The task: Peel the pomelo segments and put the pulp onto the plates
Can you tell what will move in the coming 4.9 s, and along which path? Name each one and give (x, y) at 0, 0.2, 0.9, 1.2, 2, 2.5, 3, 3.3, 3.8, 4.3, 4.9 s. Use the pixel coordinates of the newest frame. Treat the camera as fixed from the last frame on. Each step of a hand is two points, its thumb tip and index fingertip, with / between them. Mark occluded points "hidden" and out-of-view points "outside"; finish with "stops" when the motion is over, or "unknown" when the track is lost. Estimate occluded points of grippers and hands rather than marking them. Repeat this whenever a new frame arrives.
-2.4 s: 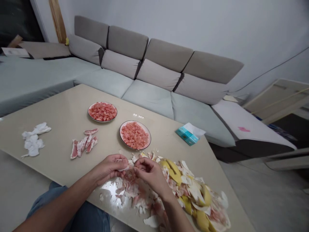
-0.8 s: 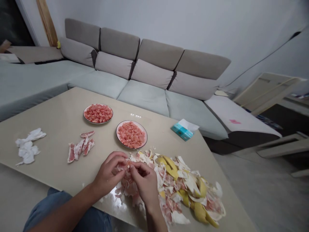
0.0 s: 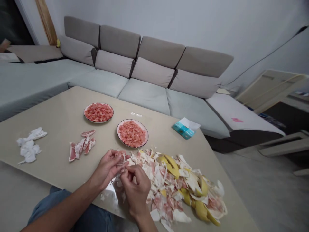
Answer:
small pink pomelo piece: (123, 165) (124, 161) (128, 160) (129, 162) (121, 166) (123, 168) (129, 171) (129, 171) (130, 173) (130, 130) hidden
pomelo segment with white membrane: (90, 146) (90, 146) (90, 146) (90, 146) (90, 146) (90, 146) (90, 146) (90, 146) (90, 146) (90, 146) (100, 157)
left hand: (123, 156)/(120, 157) (123, 156)/(121, 155) (128, 163)/(125, 162) (128, 164)/(125, 163) (120, 153)/(121, 156) (123, 156)/(125, 165) (131, 169)/(131, 170) (131, 167)/(131, 170) (133, 170)/(130, 174) (132, 130)/(131, 130) unknown
right hand: (127, 169)/(124, 172) (128, 164)/(126, 161) (130, 161)/(128, 162) (129, 161)/(129, 166) (134, 164)/(133, 165) (133, 170)/(131, 173) (134, 173)/(134, 177) (134, 173)/(132, 175) (133, 172)/(134, 175) (156, 176)/(150, 176) (168, 185)/(158, 178)

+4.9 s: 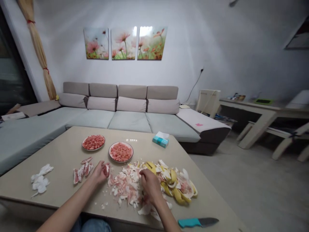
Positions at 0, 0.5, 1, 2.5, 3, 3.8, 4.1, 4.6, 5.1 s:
pomelo segment with white membrane: (99, 172) (106, 179) (111, 173) (111, 166) (111, 165) (110, 162) (108, 162) (109, 161) (105, 159)
right hand: (145, 176)/(139, 175) (130, 165)/(125, 162) (123, 149)/(123, 147) (113, 163)/(113, 165) (116, 159)/(113, 165) (116, 158)/(115, 161) (118, 153)/(117, 156) (112, 157)/(111, 161) (116, 154)/(116, 159)

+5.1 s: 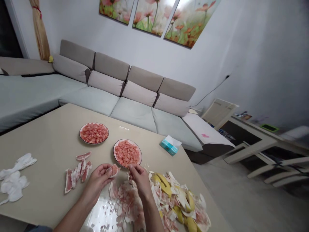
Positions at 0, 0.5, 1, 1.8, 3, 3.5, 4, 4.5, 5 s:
pomelo segment with white membrane: (113, 171) (116, 174) (120, 178) (118, 173) (126, 183) (127, 180) (128, 182) (124, 181) (126, 187)
left hand: (114, 169)/(113, 168) (116, 172)/(115, 170) (120, 176)/(119, 174) (118, 172)/(119, 167) (120, 185)/(125, 180) unknown
right hand: (129, 165)/(127, 171) (130, 160)/(127, 161) (125, 174)/(122, 176) (132, 153)/(129, 150) (127, 180)/(124, 183) (130, 187)/(128, 184) (130, 183)/(128, 182) (129, 182)/(125, 180) (129, 186)/(126, 187)

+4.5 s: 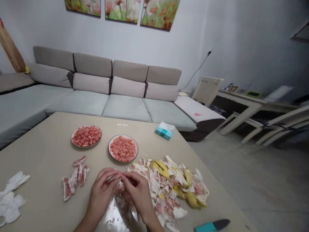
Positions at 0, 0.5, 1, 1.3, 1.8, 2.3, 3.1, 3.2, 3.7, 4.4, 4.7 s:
pomelo segment with white membrane: (118, 176) (120, 182) (120, 180) (118, 181) (119, 182) (117, 187) (119, 189) (118, 189) (119, 191) (118, 192) (118, 194)
left hand: (118, 178)/(119, 173) (117, 181)/(122, 178) (118, 180)/(122, 176) (117, 178)/(118, 172) (117, 182)/(120, 174) (116, 180)/(120, 175) (118, 182)/(124, 175) (118, 183)/(124, 176) (122, 187)/(126, 180) (117, 184)/(122, 180) (122, 186)/(125, 181)
right hand: (122, 176)/(119, 175) (121, 179)/(120, 182) (124, 180)/(124, 184) (121, 179)/(124, 183) (127, 182)/(130, 183) (132, 180)/(133, 181) (127, 185)/(125, 186) (125, 188)/(122, 189) (124, 193)/(121, 201) (122, 189)/(122, 196) (120, 188)/(119, 196)

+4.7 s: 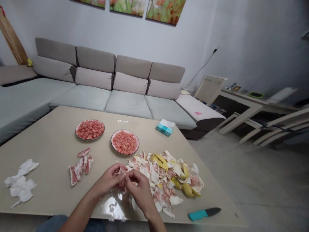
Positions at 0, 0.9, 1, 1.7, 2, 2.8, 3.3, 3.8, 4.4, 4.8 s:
pomelo segment with white membrane: (123, 180) (122, 172) (122, 171) (123, 173) (121, 173) (121, 176) (114, 170) (115, 173) (112, 169) (109, 170)
left hand: (127, 173)/(129, 170) (120, 169)/(123, 164) (122, 171)/(123, 165) (120, 172)/(124, 163) (121, 172)/(123, 163) (123, 178)/(124, 170) (114, 167)/(118, 160) (116, 161)/(120, 162) (113, 162)/(115, 159) (111, 161)/(115, 159)
right hand: (124, 175)/(124, 182) (134, 171)/(132, 175) (133, 169)/(132, 174) (131, 171)/(127, 171) (121, 177)/(124, 177) (126, 176)/(125, 178) (138, 174)/(137, 176) (127, 174)/(126, 169) (136, 174)/(131, 169) (134, 174)/(130, 172)

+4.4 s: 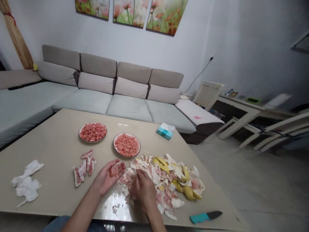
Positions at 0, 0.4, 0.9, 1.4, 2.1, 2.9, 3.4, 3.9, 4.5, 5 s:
pomelo segment with white membrane: (115, 169) (113, 170) (115, 170) (118, 172) (121, 177) (124, 176) (124, 174) (118, 168) (120, 169) (122, 170)
left hand: (116, 163)/(119, 160) (115, 162)/(118, 160) (117, 164)/(119, 159) (121, 165)/(119, 164) (126, 168)/(126, 172) (128, 178)/(130, 175) (128, 174)/(129, 172) (121, 166)/(122, 164) (122, 167)/(121, 165) (125, 171)/(123, 167)
right hand: (138, 176)/(134, 171) (136, 175)/(133, 173) (138, 177)/(133, 169) (130, 179)/(127, 177) (127, 182)/(125, 179) (131, 179)/(129, 174) (133, 180)/(130, 178) (132, 182)/(127, 183) (131, 179)/(128, 175) (128, 172)/(125, 173)

